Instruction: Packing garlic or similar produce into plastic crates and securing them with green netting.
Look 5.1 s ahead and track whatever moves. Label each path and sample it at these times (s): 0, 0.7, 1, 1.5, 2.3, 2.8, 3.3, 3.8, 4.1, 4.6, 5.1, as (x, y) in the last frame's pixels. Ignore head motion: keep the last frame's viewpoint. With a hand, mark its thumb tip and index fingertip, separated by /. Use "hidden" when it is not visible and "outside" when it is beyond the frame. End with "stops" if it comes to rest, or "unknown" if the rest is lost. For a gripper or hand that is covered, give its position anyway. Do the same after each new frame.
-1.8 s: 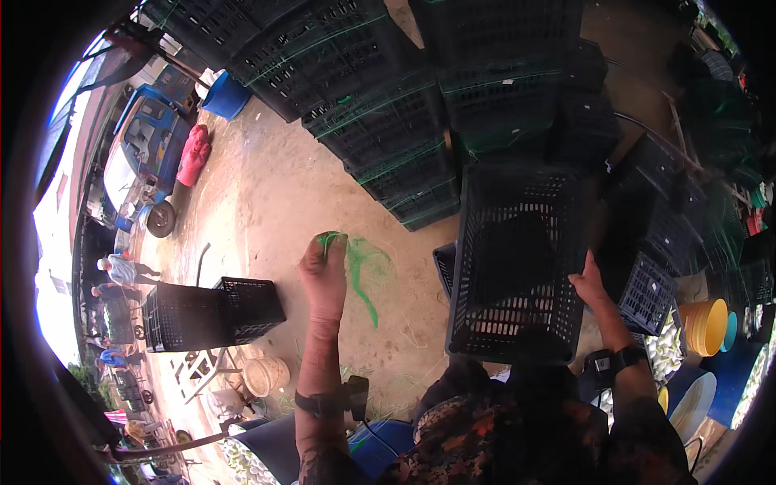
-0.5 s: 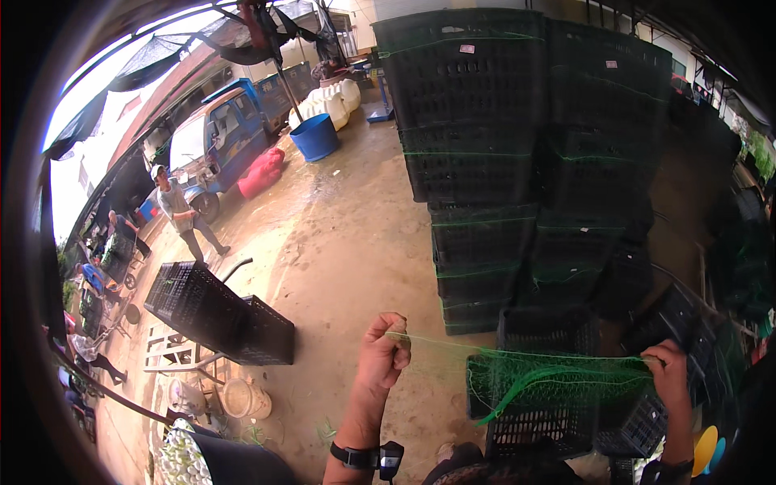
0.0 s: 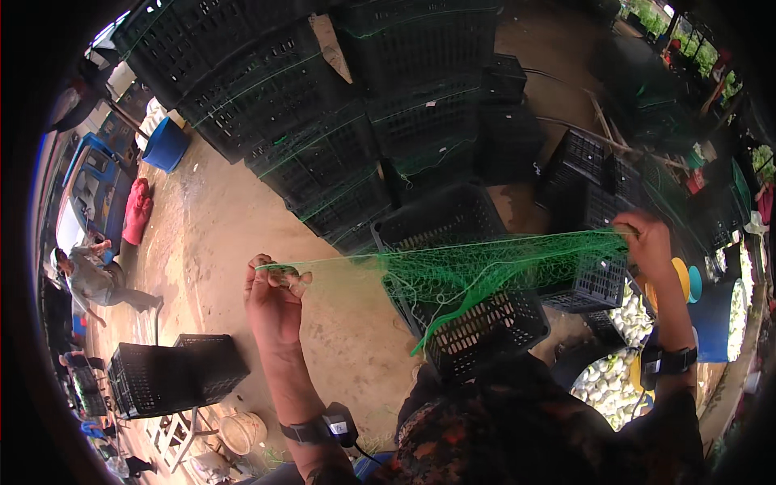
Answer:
black plastic crate: (458, 285) (458, 285) (458, 285) (458, 285) (458, 285) (458, 285) (443, 274) (442, 272) (434, 273) (434, 267) (425, 276)
green mesh net: (491, 273) (494, 253) (473, 257) (445, 259) (444, 262) (452, 270) (445, 275) (446, 274) (440, 277) (438, 271) (433, 281)
left hand: (260, 263)/(264, 262) (352, 252)/(356, 248) (347, 254)/(354, 264) (358, 288)/(363, 300) (402, 338)/(413, 332) (435, 359)/(435, 363) (425, 377)/(416, 376) (428, 374)/(429, 356) (424, 370)/(428, 360) (478, 348)/(475, 344) (446, 376)/(444, 374)
right hand: (621, 224)/(620, 216) (630, 232)/(627, 229) (558, 202)/(557, 208) (505, 214)/(505, 220) (517, 280)/(511, 285) (529, 313)/(524, 306) (536, 326)/(538, 317) (540, 318)/(536, 313) (526, 330)/(522, 321) (505, 288)/(516, 271) (498, 293)/(508, 286)

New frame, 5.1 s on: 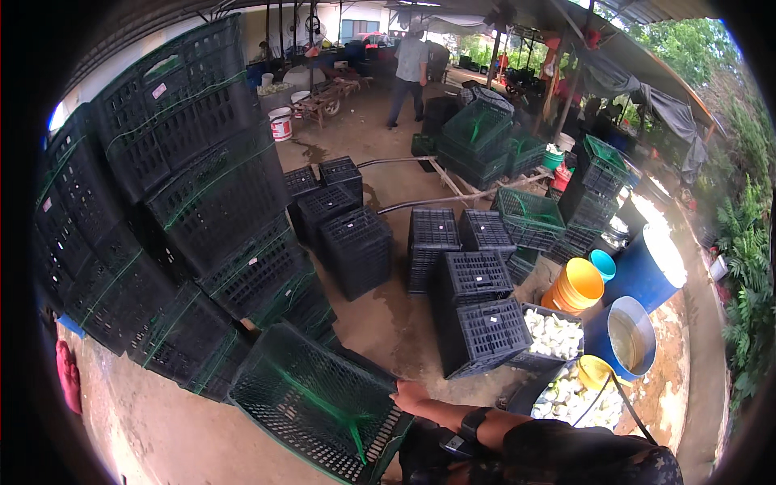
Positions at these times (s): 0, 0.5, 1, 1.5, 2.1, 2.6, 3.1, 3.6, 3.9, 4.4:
black plastic crate: (320, 403) (335, 392) (342, 388) (327, 392) (344, 389) (405, 293) (395, 294) (391, 312) stops
green mesh net: (327, 406) (342, 392) (347, 388) (331, 395) (343, 397) (409, 298) (396, 301) (390, 311) stops
left hand: (380, 482)/(379, 481) outside (386, 480)/(382, 474) (379, 476)/(365, 470) (359, 464)/(345, 451) (398, 346)/(389, 340) (335, 445)/(323, 443) (347, 446)/(331, 447) (326, 427)/(322, 429) (341, 436)/(337, 439)
right hand: (391, 396)/(399, 385) (401, 382)/(404, 377) (413, 382)/(413, 374) (401, 385)/(404, 370) (437, 393)/(434, 379) (474, 299)/(471, 293) (434, 277)/(437, 271) (443, 313)/(446, 301) (414, 340)/(411, 336) (400, 372)/(397, 358)

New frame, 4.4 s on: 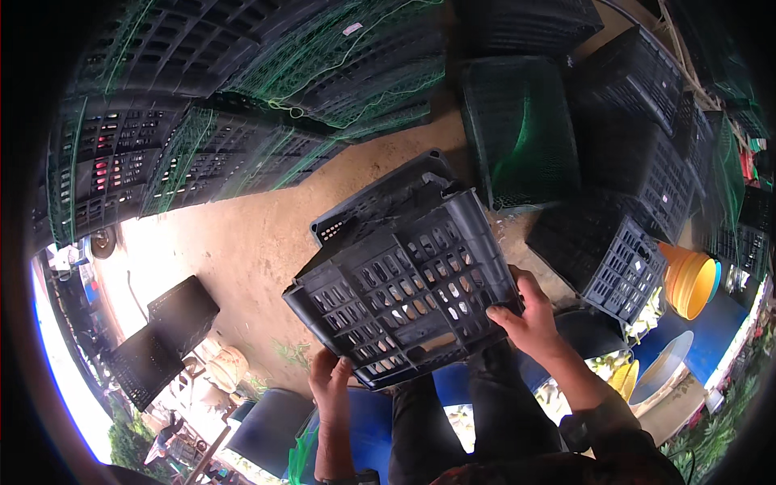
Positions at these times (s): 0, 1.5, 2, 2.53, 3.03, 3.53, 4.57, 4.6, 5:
black plastic crate: (400, 285) (384, 258) stops
green mesh net: hidden hidden (305, 471) outside (317, 459) outside outside outside outside
left hand: (348, 358)/(342, 348) (323, 453)/(318, 452) outside outside (340, 482)/(342, 478) outside outside outside outside
right hand: (494, 309)/(505, 271) (555, 282)/(559, 265) (395, 391)/(388, 383) (343, 480)/(335, 477) (306, 452)/(314, 452) outside outside outside outside

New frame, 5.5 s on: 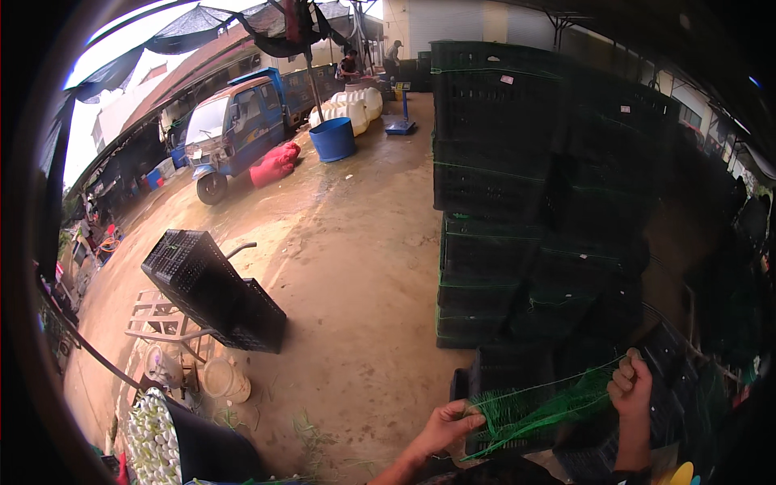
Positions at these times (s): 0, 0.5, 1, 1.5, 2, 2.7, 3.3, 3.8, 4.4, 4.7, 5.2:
black plastic crate: (512, 394) (512, 394) (512, 394) (512, 394) (512, 394) (512, 394) (491, 411) (486, 410) (595, 376) (606, 363) (595, 370)
green mesh net: (543, 410) (581, 369) (580, 364) (540, 367) (509, 378) (515, 384) (511, 420) (494, 424) (609, 377) (616, 365) (611, 368)
left hand: (477, 420)/(477, 412) (479, 402)/(484, 392) (461, 360)/(461, 363) (445, 359)/(444, 365) (433, 385)/(429, 389) (450, 461)/(449, 466) (457, 469)/(460, 466) (439, 442)/(438, 440) (560, 413)/(557, 404) (584, 384)/(577, 378) (483, 471)/(478, 468)
right hand: (640, 354)/(637, 355) (669, 369)/(664, 367) (631, 379)/(626, 378) (586, 366)/(587, 370) (553, 378)/(554, 387) (557, 416)/(551, 418) (551, 457)/(543, 464) (554, 429)/(552, 431) (619, 412)/(622, 407) (629, 391)/(634, 389) (587, 432)/(583, 426)

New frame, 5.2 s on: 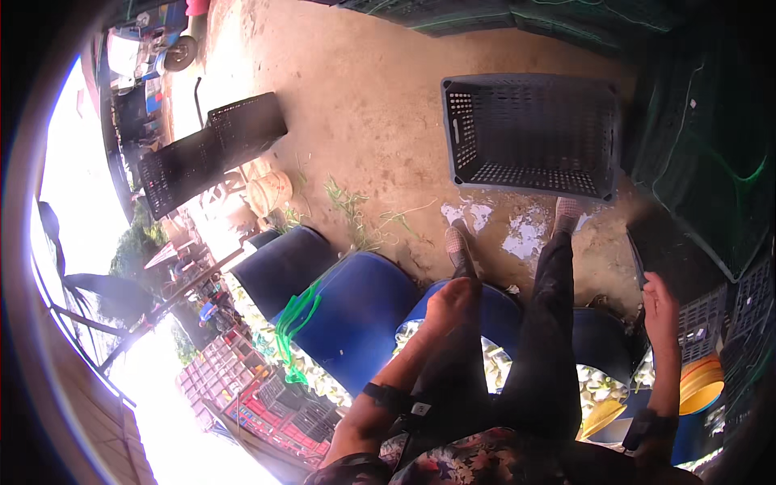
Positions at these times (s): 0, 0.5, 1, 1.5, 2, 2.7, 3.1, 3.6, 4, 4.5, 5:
black plastic crate: (531, 136) (531, 136) (531, 136) (531, 136) (531, 136) (531, 136) (531, 136) (531, 136) (531, 136) (531, 136) (517, 152)
green mesh net: hidden (285, 346) (293, 377) (352, 381) (406, 319) (488, 296) (507, 289) (539, 270) (530, 244) (523, 195) (514, 190)
left hand: (467, 292)/(466, 280) (293, 371)/(289, 367) (291, 403)/(292, 402) (336, 393)/(339, 386) (358, 311)/(348, 297) (467, 305)/(465, 303) (463, 285)/(471, 268) (503, 242)/(507, 236) (375, 209)/(376, 201) (398, 142)/(403, 153) (435, 160)/(431, 159)
right hand: (650, 293)/(650, 275) (541, 301)/(536, 288) (430, 296)/(422, 288) (353, 396)/(346, 377) (486, 373)/(482, 362) (471, 330)/(478, 311) (560, 281)/(563, 271) (559, 299)/(569, 271) (671, 263)/(667, 257) (653, 228)/(647, 231) (606, 194)/(614, 196)

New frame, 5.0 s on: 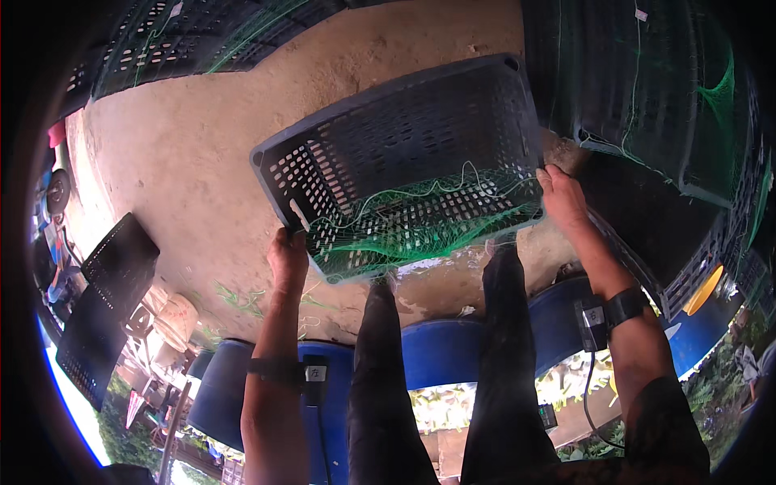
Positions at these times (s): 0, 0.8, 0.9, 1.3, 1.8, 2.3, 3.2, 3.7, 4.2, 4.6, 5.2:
black plastic crate: (400, 170) (388, 179) (388, 179) (388, 179) (388, 179) (388, 179) (403, 182) (403, 275) hidden hidden hidden
green mesh net: (418, 224) (383, 152) (391, 147) (385, 164) (371, 168) (410, 181) (399, 206) (394, 312) hidden hidden hidden
left hand: (300, 232)/(296, 230) (186, 169)/(193, 181) (207, 156)/(214, 168) (254, 256)/(265, 272) (298, 327)/(313, 322) (312, 267)/(336, 243) (292, 239)/(298, 228) (250, 339)/(239, 315) unknown
right hand: (542, 170)/(551, 166) (537, 51)/(541, 67) (533, 41)/(541, 58) (534, 120)/(535, 138) (531, 168)/(511, 169) (577, 238)/(564, 238) (542, 191)/(541, 176) (535, 318)/(547, 300) (705, 450)/(719, 426) unknown

